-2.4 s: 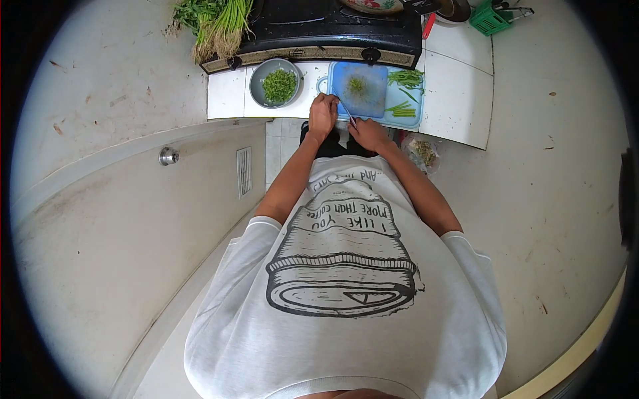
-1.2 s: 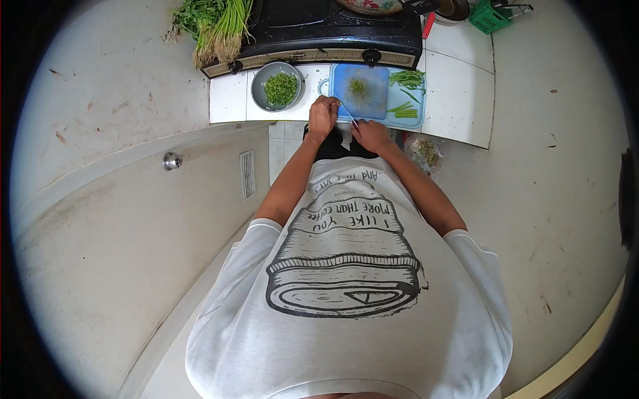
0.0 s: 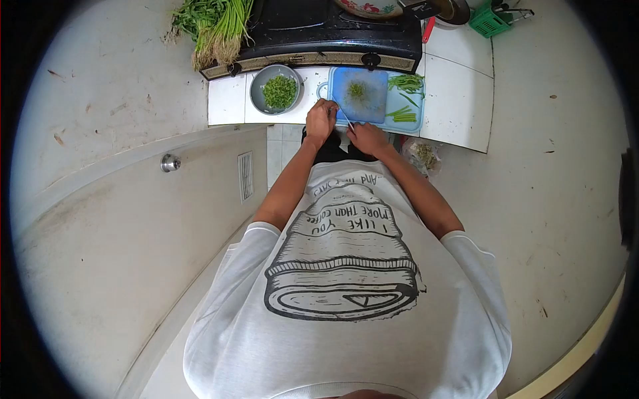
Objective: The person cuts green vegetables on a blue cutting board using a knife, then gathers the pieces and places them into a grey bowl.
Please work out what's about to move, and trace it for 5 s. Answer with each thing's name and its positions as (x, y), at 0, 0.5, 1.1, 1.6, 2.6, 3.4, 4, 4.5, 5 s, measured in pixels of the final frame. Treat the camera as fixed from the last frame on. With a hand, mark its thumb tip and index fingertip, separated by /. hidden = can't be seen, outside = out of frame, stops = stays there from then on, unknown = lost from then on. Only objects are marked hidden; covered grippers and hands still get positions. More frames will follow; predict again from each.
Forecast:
left hand: (335, 109)/(336, 108) (335, 109)/(336, 108) (334, 108)/(334, 107) (335, 108)/(334, 107) (335, 109)/(335, 108) (340, 101)/(340, 99) (340, 95)/(341, 95) stops

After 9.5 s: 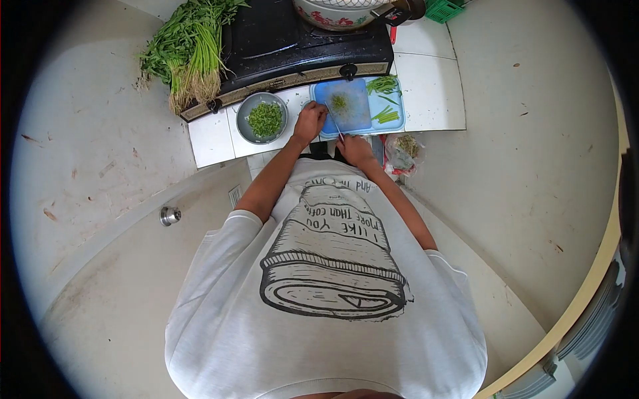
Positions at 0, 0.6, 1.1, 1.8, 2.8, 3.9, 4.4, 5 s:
kitchen knife: (335, 124) (333, 121) (337, 126) (335, 126) (330, 116) (330, 111) (334, 111) (327, 110)
right hand: (337, 141)/(347, 145) (335, 140)/(345, 142) (339, 143)/(349, 146) (336, 142)/(346, 147) (327, 128)/(337, 134) (328, 127)/(336, 126) (334, 130)/(342, 129) (329, 127)/(337, 127)

